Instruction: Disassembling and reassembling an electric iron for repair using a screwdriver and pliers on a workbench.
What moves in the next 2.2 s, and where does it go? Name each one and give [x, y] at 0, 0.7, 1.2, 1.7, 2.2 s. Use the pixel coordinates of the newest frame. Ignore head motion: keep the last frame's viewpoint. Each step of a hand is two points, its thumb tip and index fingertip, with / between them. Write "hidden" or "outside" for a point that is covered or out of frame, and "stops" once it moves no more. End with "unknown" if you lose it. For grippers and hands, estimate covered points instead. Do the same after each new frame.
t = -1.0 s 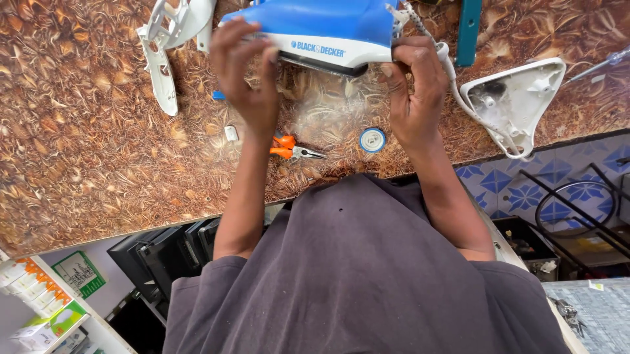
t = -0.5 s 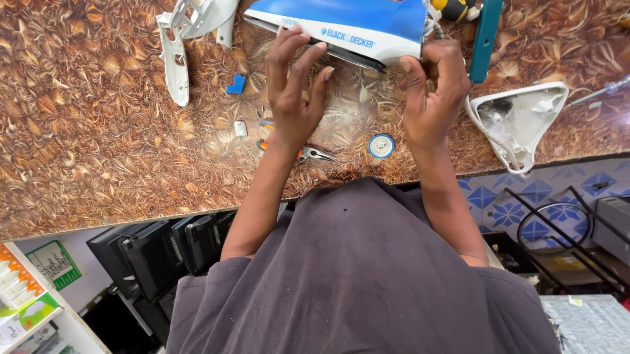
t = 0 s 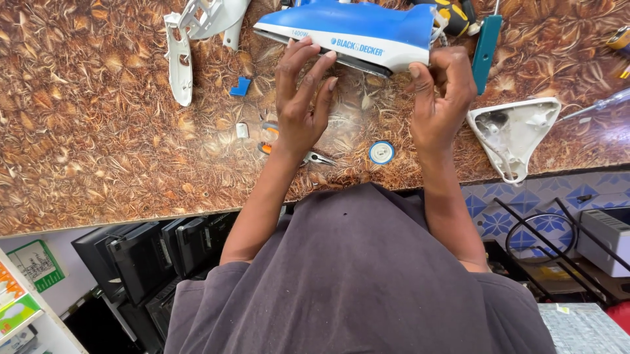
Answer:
blue and white electric iron: [349, 34] [344, 48] [339, 79] [337, 76] [335, 75]
left hand: [332, 76]/[330, 54] [291, 67]/[276, 50] [276, 84]/[263, 67] [276, 89]/[259, 61] [192, 91]/[171, 75]
right hand: [418, 64]/[425, 68] [406, 95]/[408, 94] [384, 134]/[388, 131] [385, 131]/[389, 128] [383, 126]/[387, 125]

